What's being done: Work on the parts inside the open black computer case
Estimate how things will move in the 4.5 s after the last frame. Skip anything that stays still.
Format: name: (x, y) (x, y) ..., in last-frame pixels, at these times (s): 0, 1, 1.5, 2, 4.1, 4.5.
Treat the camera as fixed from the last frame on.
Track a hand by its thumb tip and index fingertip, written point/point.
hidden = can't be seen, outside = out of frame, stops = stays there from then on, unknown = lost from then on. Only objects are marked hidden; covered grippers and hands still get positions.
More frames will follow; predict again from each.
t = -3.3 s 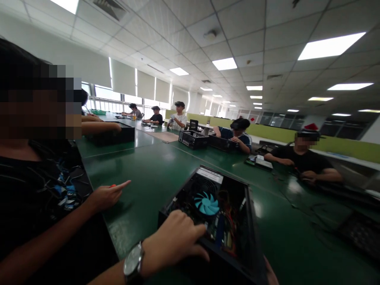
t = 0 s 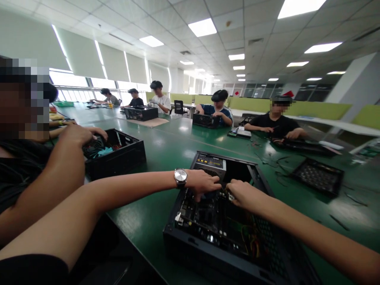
black computer case with green-label fan: (223, 218) (223, 218) (223, 218) (209, 191) (111, 151) (111, 151)
small flat metallic piece: (230, 196) (243, 197) hidden hidden hidden (239, 213)
left hand: (196, 200)/(217, 189) (202, 195)/(222, 185) (219, 214)/(233, 195) (203, 232)/(205, 208) (210, 211)/(231, 204) (205, 202)/(216, 205)
right hand: (235, 199)/(229, 195) (249, 199)/(240, 194) unknown

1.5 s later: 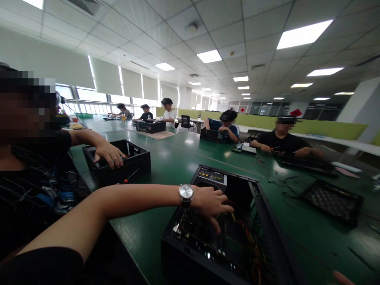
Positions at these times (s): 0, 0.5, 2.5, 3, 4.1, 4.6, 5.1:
black computer case with green-label fan: (221, 228) (210, 205) (123, 160) stops
black computer case with red-label fan: hidden hidden (216, 245) (216, 245) (216, 245) (216, 245) (205, 218)
small flat metallic piece: hidden hidden hidden (240, 232) (269, 229) hidden hidden
left hand: (219, 230)/(234, 212) (202, 249)/(205, 223) (209, 226)/(231, 220) (206, 217)/(217, 222) (194, 209)/(216, 216) (194, 217)/(217, 225) (191, 263)/(201, 230)

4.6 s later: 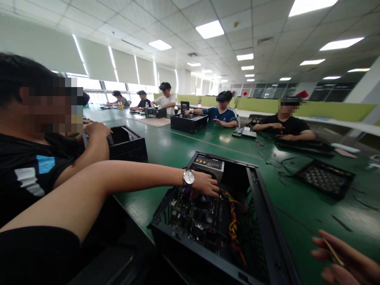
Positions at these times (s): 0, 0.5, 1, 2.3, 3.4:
black computer case with red-label fan: (214, 218) (205, 193) (170, 151) (126, 149) (126, 149)
left hand: (195, 194)/(215, 200) (192, 227)/(200, 202) (183, 168)/(187, 159) (228, 220)/(234, 204) (224, 212)/(227, 202)

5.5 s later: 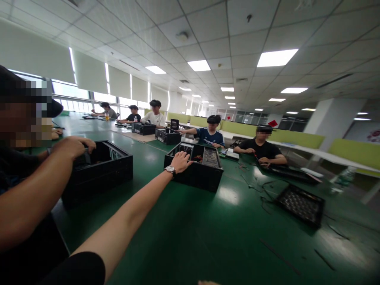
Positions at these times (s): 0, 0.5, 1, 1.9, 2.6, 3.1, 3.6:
black computer case with red graphics card: (195, 165) (196, 185) (191, 246) (191, 246) (191, 246) (191, 246) (178, 223)
left hand: (192, 162)/(191, 156) (194, 196)/(186, 187) (168, 227)/(180, 203) (159, 216)/(167, 196) (198, 211)/(207, 218) outside (113, 256)/(143, 240)

